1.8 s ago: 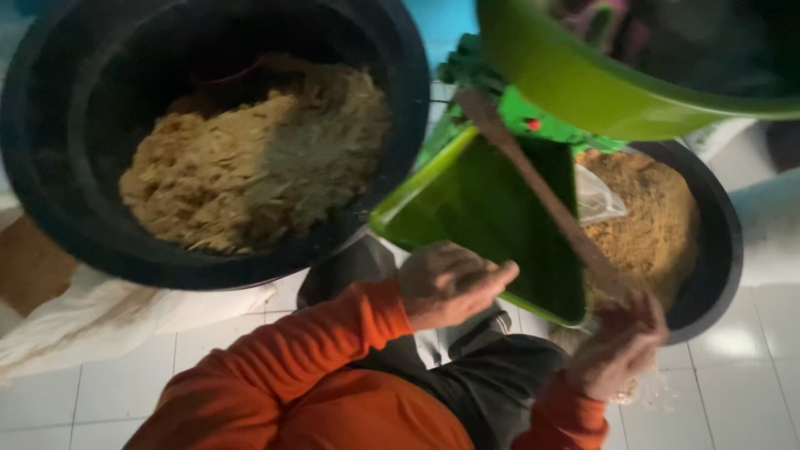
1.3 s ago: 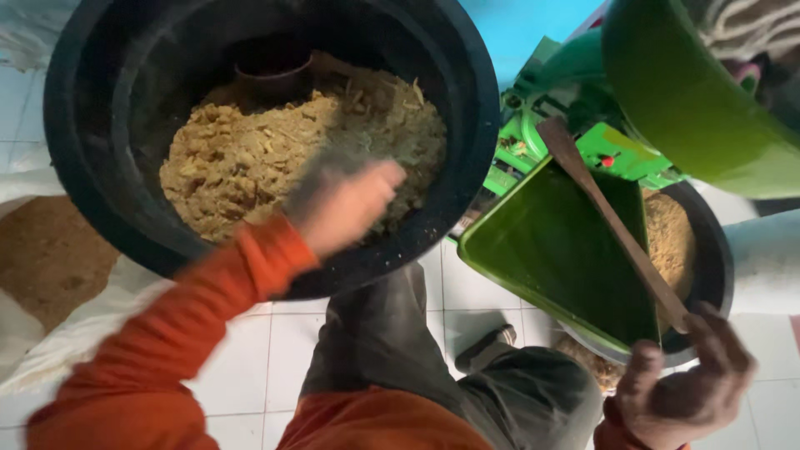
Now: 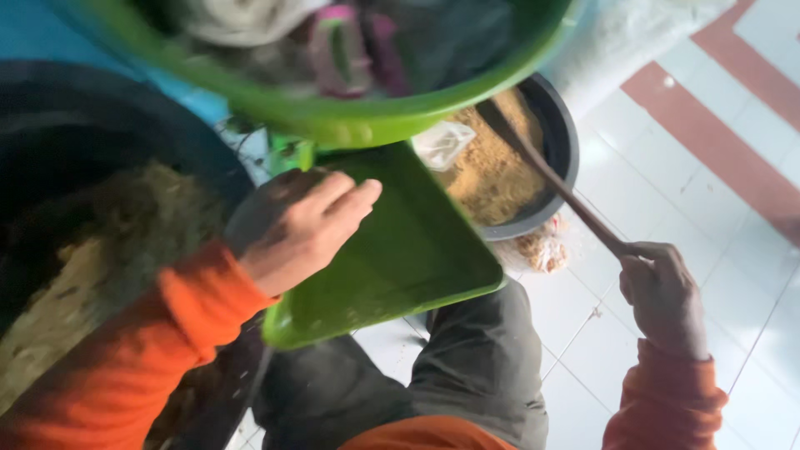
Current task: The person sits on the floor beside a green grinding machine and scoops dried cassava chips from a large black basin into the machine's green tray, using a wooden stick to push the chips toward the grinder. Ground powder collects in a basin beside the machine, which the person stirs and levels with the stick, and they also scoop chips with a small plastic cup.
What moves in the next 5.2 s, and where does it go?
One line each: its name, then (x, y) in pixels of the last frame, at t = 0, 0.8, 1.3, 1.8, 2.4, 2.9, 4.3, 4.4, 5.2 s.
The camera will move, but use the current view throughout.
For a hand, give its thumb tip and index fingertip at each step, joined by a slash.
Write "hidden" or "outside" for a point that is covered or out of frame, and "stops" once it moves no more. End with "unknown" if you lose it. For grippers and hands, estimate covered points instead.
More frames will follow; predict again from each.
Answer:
wooden spatula: (565, 191) (458, 161) hidden hidden hidden (466, 164) hidden hidden (507, 153)
left hand: (354, 216)/(366, 190) (452, 127)/(450, 117) (461, 136)/(459, 122) (463, 138)/(457, 122) (468, 140)/(457, 126) (469, 138)/(458, 122) (470, 137)/(456, 123) (469, 138)/(454, 125) (457, 127)/(443, 114)
right hand: (627, 259)/(625, 248) (487, 159)/(482, 162) (397, 107)/(386, 107) (439, 139)/(429, 138) (413, 135)/(402, 135) (501, 168)/(493, 167) (439, 153)/(428, 151) (430, 151)/(424, 149) (523, 192)/(525, 184)

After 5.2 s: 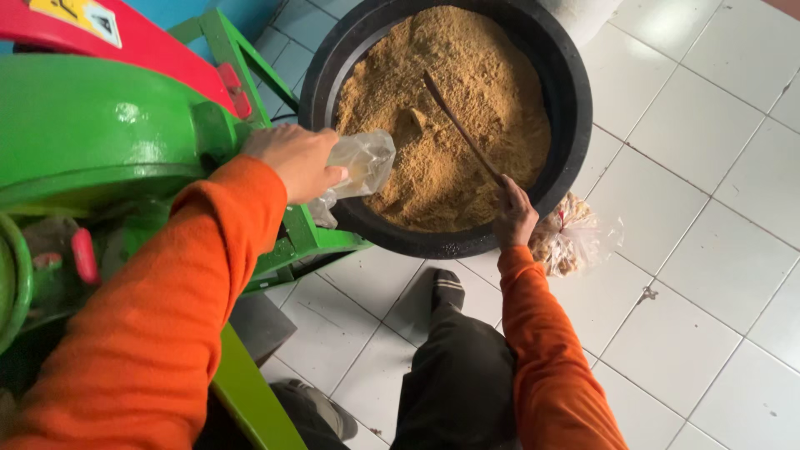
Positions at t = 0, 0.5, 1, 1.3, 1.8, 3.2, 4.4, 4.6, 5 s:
wooden spatula: (470, 141) (450, 216) (420, 215) (448, 211) (366, 423) (353, 198) (161, 373) (132, 401) (92, 424)
left hand: (342, 172)/(324, 152) (340, 165)/(326, 145) (368, 235)/(363, 200) outside/(157, 435) outside outside (16, 345)/outside outside outside
right hand: (501, 189)/(502, 178) (497, 239)/(495, 228) (451, 234)/(447, 223) (503, 260)/(489, 231) outside (448, 266)/(433, 225) outside/(228, 445) outside outside

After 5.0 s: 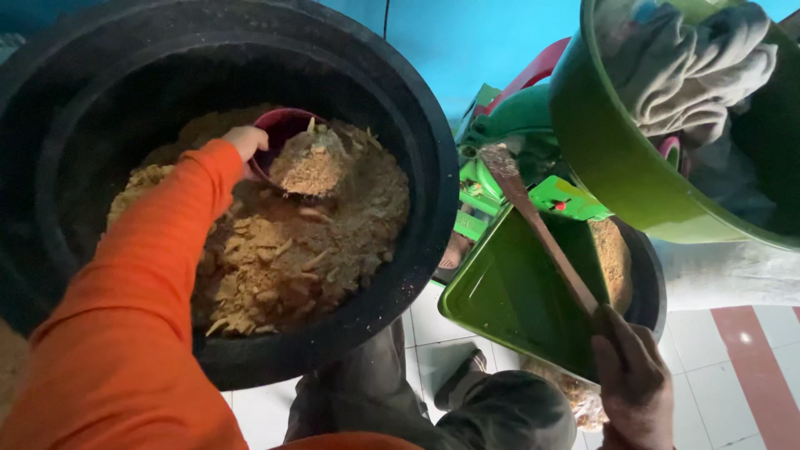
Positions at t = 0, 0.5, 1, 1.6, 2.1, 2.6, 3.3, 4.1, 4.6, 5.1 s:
wooden spatula: (550, 246) (611, 297) (673, 352) (691, 397) (751, 431) (670, 373) (634, 346) (658, 359) (632, 347) (670, 378)
red and black plastic cup: (290, 150) (323, 151) (522, 220) (644, 317) (734, 376) (792, 439) (319, 191) (393, 238) stops
scoopful of cassava chips: (310, 162) (343, 159) (517, 234) (560, 328) (596, 369) (596, 369) (596, 369) (556, 319) stops
left hand: (273, 131)/(281, 130) (288, 134)/(304, 134) (482, 172)/(482, 172) (570, 281)/(584, 218) (581, 293)/(638, 235) (565, 307)/(637, 255) (275, 155)/(245, 139) (482, 250)/(478, 253) (499, 239)/(517, 241) (491, 245)/(502, 252)
right hand: (601, 341)/(607, 311) (677, 399)/(683, 378) outside/(744, 436) outside/(765, 448) outside (675, 389)/(704, 394) (647, 366)/(668, 372) (672, 390)/(697, 398) (637, 374)/(657, 380) (709, 420)/(730, 432)

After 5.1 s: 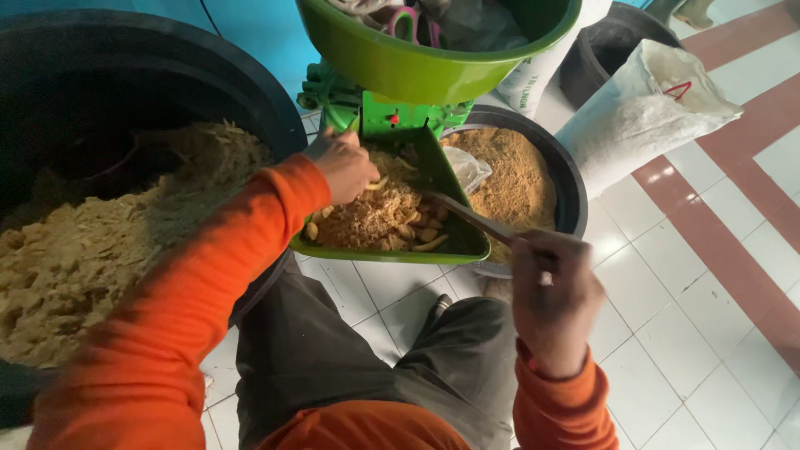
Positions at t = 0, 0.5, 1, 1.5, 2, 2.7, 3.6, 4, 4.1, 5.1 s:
wooden spatula: (484, 224) (475, 212) (419, 200) (437, 203) (399, 200) (433, 204) (480, 207) (471, 218) (461, 218) (423, 199)
left hand: (356, 181)/(371, 184) (352, 181)/(352, 177) (345, 206)/(331, 204) (345, 216)/(332, 219) (341, 221)/(337, 215) (345, 218)/(340, 214) (380, 228)/(409, 214) (372, 209)/(374, 195) (370, 213)/(368, 202) (366, 213)/(352, 209)
right hand: (523, 246)/(537, 247) (503, 232)/(520, 230) (439, 240)/(450, 231) (467, 243)/(481, 245) (415, 247)/(425, 240) (440, 238)/(447, 228) (546, 256)/(560, 254) (505, 255)/(516, 245) (481, 249)/(490, 244) (438, 237)/(446, 228)

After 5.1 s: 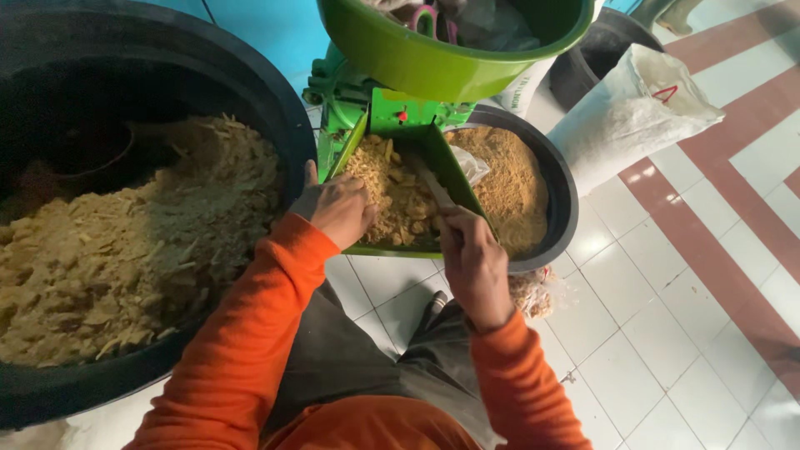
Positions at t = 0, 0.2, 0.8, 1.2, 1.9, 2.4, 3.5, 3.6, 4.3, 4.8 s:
wooden spatula: (438, 194) (460, 196) (414, 205) (419, 194) (419, 201) (459, 209) (495, 229) (467, 206) (438, 200) (440, 195)
right hand: (452, 232)/(461, 223) (489, 231)/(503, 231) (424, 242)/(437, 238) (430, 237)/(442, 228) (420, 236)/(429, 231) (470, 239)/(483, 238) (546, 262)/(558, 253) (500, 243)/(511, 234) (459, 242)/(467, 231) (450, 228)/(453, 221)

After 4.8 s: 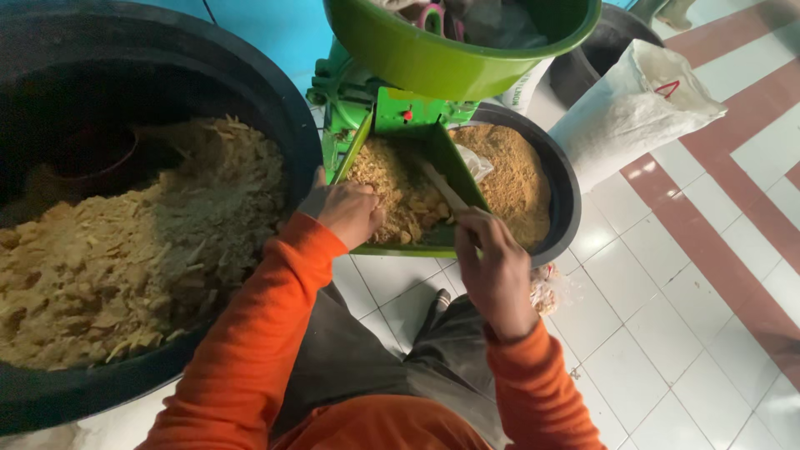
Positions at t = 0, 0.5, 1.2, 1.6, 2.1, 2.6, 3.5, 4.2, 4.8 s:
wooden spatula: (449, 194) (579, 235) (451, 200) (441, 197) (475, 206) (442, 185) (431, 192) (453, 212) (430, 204)
left hand: (379, 213)/(364, 217) (419, 237)/(439, 238) (386, 208)/(377, 202) (380, 207)/(363, 208) (382, 212)/(366, 210) stops
right hand: (459, 227)/(461, 220) (648, 286)/(656, 273) (469, 241)/(474, 229) (452, 232)/(453, 220) (546, 271)/(548, 255) (450, 218)/(449, 202) (441, 226)/(438, 211) (489, 261)/(488, 244) (436, 247)/(434, 229)

